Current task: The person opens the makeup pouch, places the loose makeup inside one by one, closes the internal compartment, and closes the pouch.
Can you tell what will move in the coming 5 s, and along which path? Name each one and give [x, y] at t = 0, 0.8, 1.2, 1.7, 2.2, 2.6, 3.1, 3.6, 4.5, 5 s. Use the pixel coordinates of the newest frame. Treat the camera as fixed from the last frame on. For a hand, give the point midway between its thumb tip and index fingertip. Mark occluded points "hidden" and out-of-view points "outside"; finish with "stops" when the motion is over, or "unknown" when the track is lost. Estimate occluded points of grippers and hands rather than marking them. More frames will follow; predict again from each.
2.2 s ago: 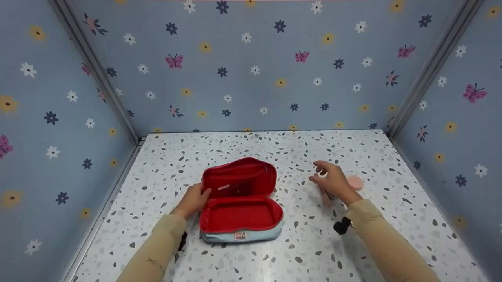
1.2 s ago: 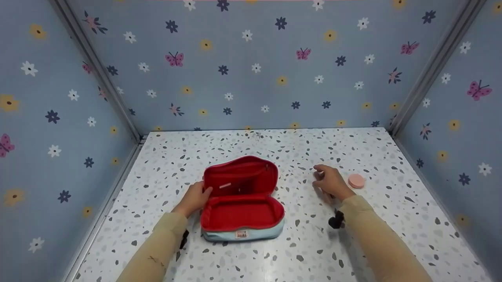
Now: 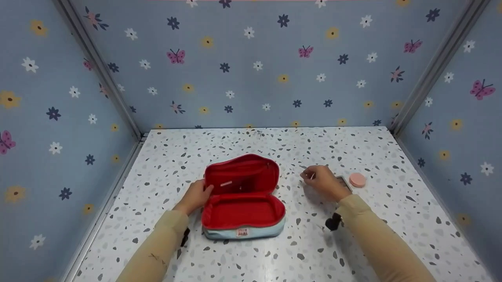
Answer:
slim pink makeup brush: [313, 185] [307, 189] [302, 188] [281, 182] [272, 164] [263, 162] [257, 165] [246, 170] [241, 173] [238, 177]
right hand: [296, 174] [287, 172] [283, 171] [281, 165] [278, 155] [269, 153] [257, 157] [247, 160] [246, 162] [246, 167]

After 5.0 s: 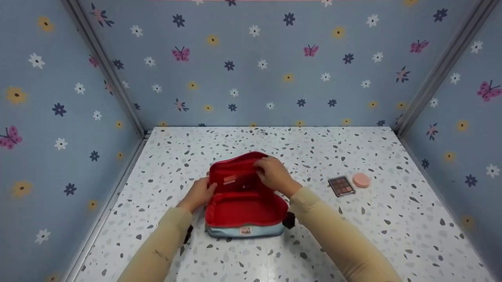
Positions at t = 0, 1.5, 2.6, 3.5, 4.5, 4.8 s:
right hand: [249, 165] [270, 162] [301, 164] [326, 173] [330, 182] [325, 180]

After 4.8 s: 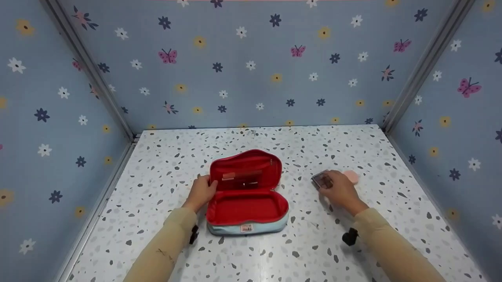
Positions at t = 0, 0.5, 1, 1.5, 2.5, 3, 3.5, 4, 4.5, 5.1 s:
square eyeshadow palette: [322, 181] [309, 178] [297, 179] [285, 184] [260, 196] [248, 200] [239, 207] stops
right hand: [315, 178] [301, 177] [292, 177] [280, 182] [255, 195] [243, 199] [235, 207] [232, 211] [234, 208] [254, 190]

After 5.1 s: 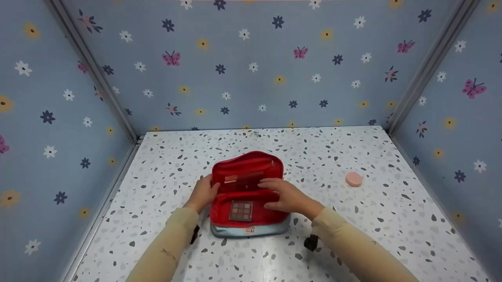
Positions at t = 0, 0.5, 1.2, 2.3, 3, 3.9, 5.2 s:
round pink compact: [354, 179] [354, 179] [354, 179] [354, 179] [354, 179] [352, 179] [331, 179]
right hand: [257, 192] [274, 182] [295, 174] [331, 172] [342, 172] [345, 173] [324, 175]

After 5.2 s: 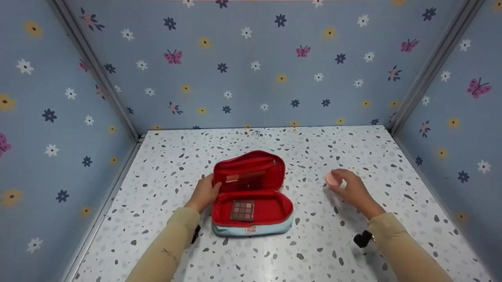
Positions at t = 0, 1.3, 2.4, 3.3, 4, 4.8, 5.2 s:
round pink compact: [333, 179] [303, 194] [282, 199] [271, 206] stops
right hand: [325, 175] [294, 192] [273, 196] [263, 206] [262, 209] [280, 184] [288, 181]

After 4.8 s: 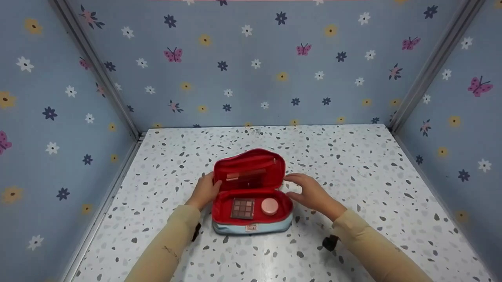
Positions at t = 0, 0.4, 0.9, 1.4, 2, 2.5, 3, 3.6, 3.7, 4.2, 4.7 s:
light blue makeup pouch with red lining: [251, 196] [251, 196] [251, 196] [252, 199] [252, 203] [252, 205] [252, 207] [256, 202] [257, 201] [259, 196] [260, 197]
left hand: [216, 173] [216, 174] [216, 175] [217, 178] [219, 186] [217, 186] [218, 193] [224, 192] [224, 191] [227, 188] [229, 180]
right hand: [280, 182] [288, 180] [289, 176] [284, 169] [281, 172] [280, 182] [279, 195] [281, 197] [282, 196] [285, 191] [280, 185]

